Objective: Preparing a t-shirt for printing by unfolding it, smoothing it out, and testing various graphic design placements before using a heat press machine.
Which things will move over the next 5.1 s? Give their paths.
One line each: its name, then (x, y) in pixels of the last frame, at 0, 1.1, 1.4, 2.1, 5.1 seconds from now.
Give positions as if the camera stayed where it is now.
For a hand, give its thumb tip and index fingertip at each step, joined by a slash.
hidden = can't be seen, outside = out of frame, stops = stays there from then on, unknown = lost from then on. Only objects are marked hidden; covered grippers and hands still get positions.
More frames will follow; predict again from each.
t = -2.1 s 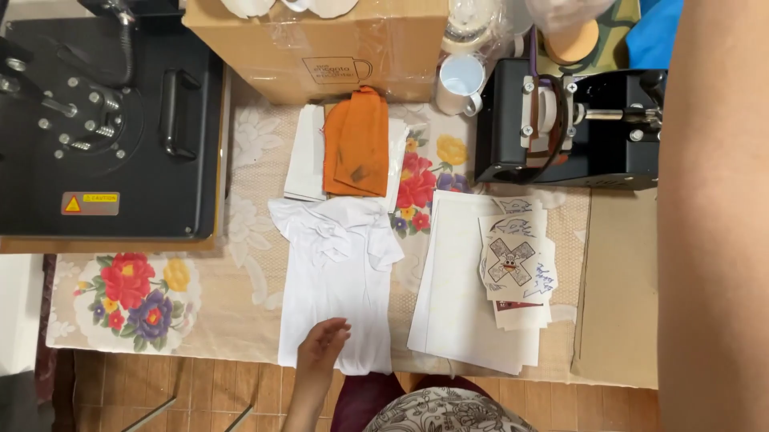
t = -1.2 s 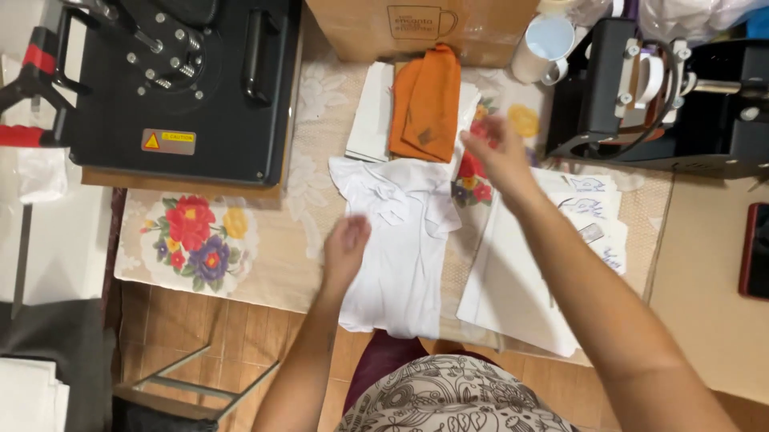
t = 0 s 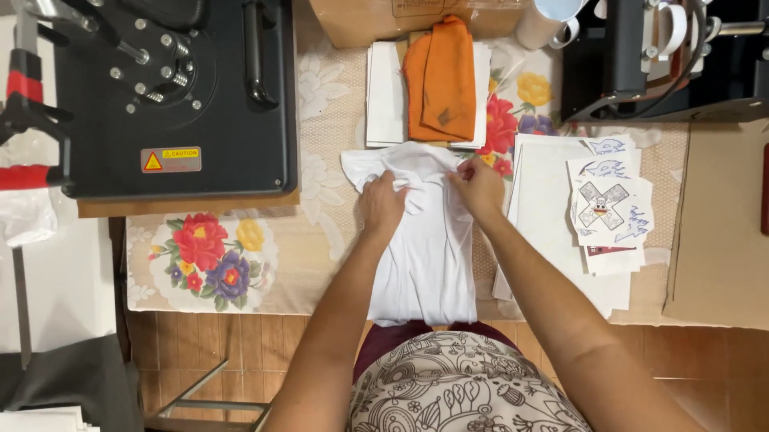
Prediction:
white t-shirt: (423, 234) (457, 359) (427, 283) (421, 274) (458, 351)
left hand: (407, 191)/(390, 184) (196, 338)/(201, 338) (291, 268)/(293, 241) (336, 284)/(344, 283) (272, 313)/(229, 306)
right hand: (443, 177)/(459, 173) (733, 288)/(723, 287) (551, 257)/(554, 257) (499, 264)/(503, 265) unknown

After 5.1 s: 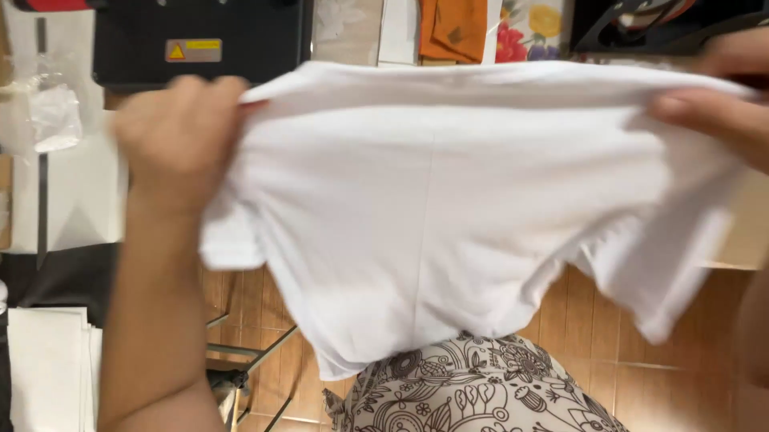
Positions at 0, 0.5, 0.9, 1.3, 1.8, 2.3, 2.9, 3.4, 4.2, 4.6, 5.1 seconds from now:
white t-shirt: (439, 198) (420, 165) (414, 168) stops
transfer cutout with blue flame lettering: hidden hidden hidden hidden (600, 137) (621, 155) (686, 82) (406, 165) (405, 153) (405, 148) (403, 143)
left hand: (259, 102)/(220, 102) (357, 94)/(362, 95) (357, 95)/(346, 98) (455, 153)/(460, 140) (569, 146)/(564, 135) (589, 119)/(587, 107) (521, 146)/(521, 131) (343, 147)/(358, 158) (367, 145)/(367, 143) (367, 142)/(366, 141) (390, 170)/(371, 132)

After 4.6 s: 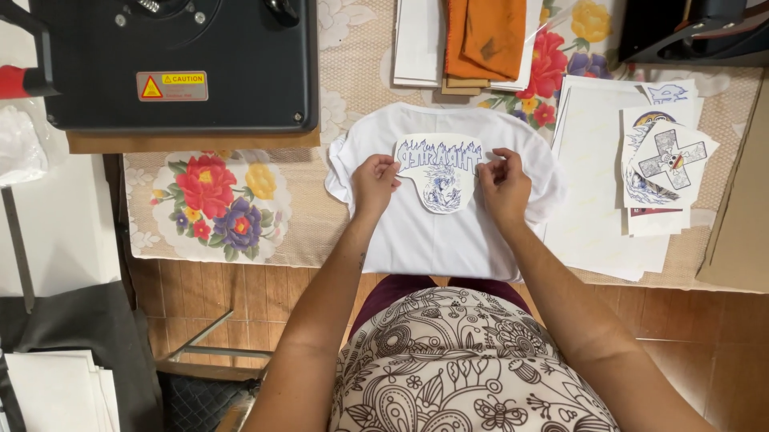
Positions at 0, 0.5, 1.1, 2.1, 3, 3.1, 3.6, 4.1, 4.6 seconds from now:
left hand: (396, 166)/(394, 164) (426, 201)/(402, 157) (382, 187)/(352, 156) (317, 185)/(316, 183) (413, 185)/(407, 176) (411, 178)/(405, 170) (405, 173)/(399, 172) stops
right hand: (484, 167)/(495, 154) (449, 200)/(480, 161) (500, 185)/(511, 155) (560, 176)/(571, 157) (434, 231)/(441, 218) (464, 199)/(487, 177) (480, 171)/(490, 161) stops

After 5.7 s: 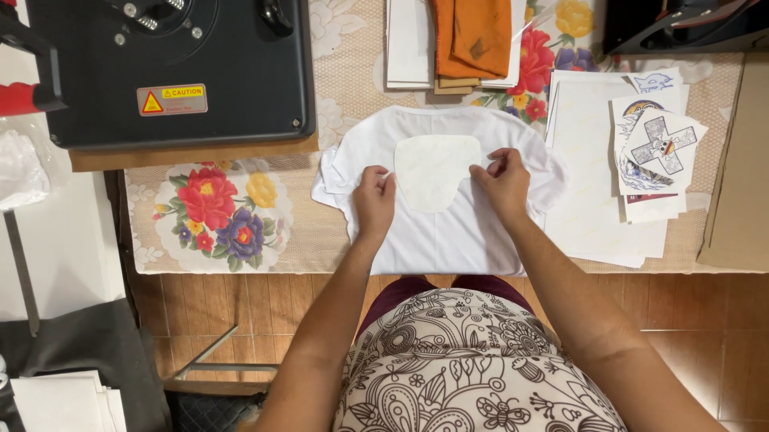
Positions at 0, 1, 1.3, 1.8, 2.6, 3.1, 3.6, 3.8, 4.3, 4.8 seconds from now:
left hand: (390, 181)/(385, 179) (311, 181)/(303, 182) (286, 186)/(278, 188) (409, 180)/(411, 160) (419, 151)/(424, 134) (425, 121)/(422, 113) (420, 133)/(422, 124) (414, 180)/(405, 149) (417, 201)/(397, 155) (408, 205)/(384, 162)
right hand: (478, 171)/(496, 161) (567, 172)/(588, 162) (568, 172)/(586, 166) (450, 199)/(449, 169) (458, 172)/(480, 140) (465, 164)/(486, 143) (474, 163)/(492, 143) stops

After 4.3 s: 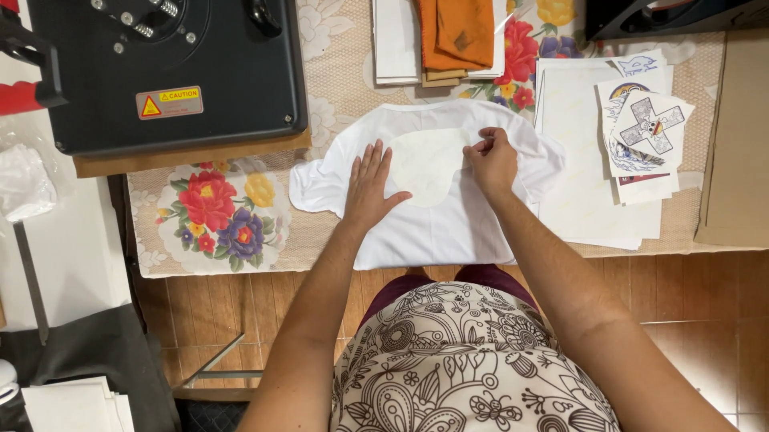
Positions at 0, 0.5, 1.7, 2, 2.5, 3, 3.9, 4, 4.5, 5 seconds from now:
transfer cutout with gray cross design: (651, 125) (651, 125) (647, 126) (631, 128) (750, 103) stops
transfer cutout with blue anime sketch: (630, 151) (630, 151) (630, 151) (630, 151) (630, 151) (639, 128) (754, 92) (685, 108) (596, 107) (596, 107)
left hand: (412, 195)/(390, 150) (403, 198)/(378, 158) (394, 197)/(391, 172) (450, 196)/(452, 174) (637, 170)/(612, 167) (626, 162)/(610, 155) (443, 221)/(442, 218) (418, 218)/(418, 214) (325, 187)/(291, 176) (355, 185)/(350, 181)
right hand: (467, 152)/(482, 136) (469, 153)/(484, 135) (647, 161)/(674, 149) (657, 152)/(662, 133) (725, 139)/(742, 113) (668, 144)/(687, 133) outside (723, 133)/(717, 131) (484, 154)/(501, 137) (390, 162)/(400, 140)

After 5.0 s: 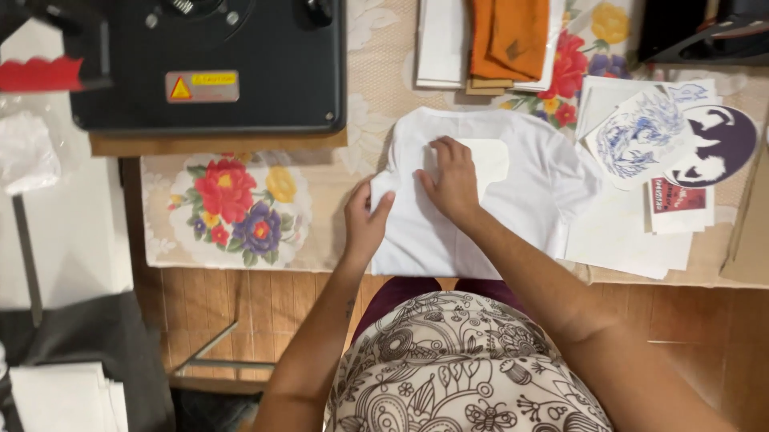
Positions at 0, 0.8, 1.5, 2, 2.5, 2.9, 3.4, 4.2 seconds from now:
white t-shirt: (471, 198) (481, 203) (540, 225) (712, 316) outside (475, 222) (467, 197) (467, 197)
transfer cutout with blue flame lettering: (471, 166) (470, 194) (613, 362) (732, 376) outside (604, 206) (567, 203) (557, 233)
left hand: (390, 192)/(383, 188) (411, 191)/(405, 185) (525, 208)/(574, 199) (467, 271)/(483, 263) outside (379, 149)/(383, 158) (432, 168)/(431, 146) (316, 277)/(317, 285)
right hand: (423, 170)/(436, 149) (480, 145)/(472, 135) (605, 273)/(590, 275) unknown

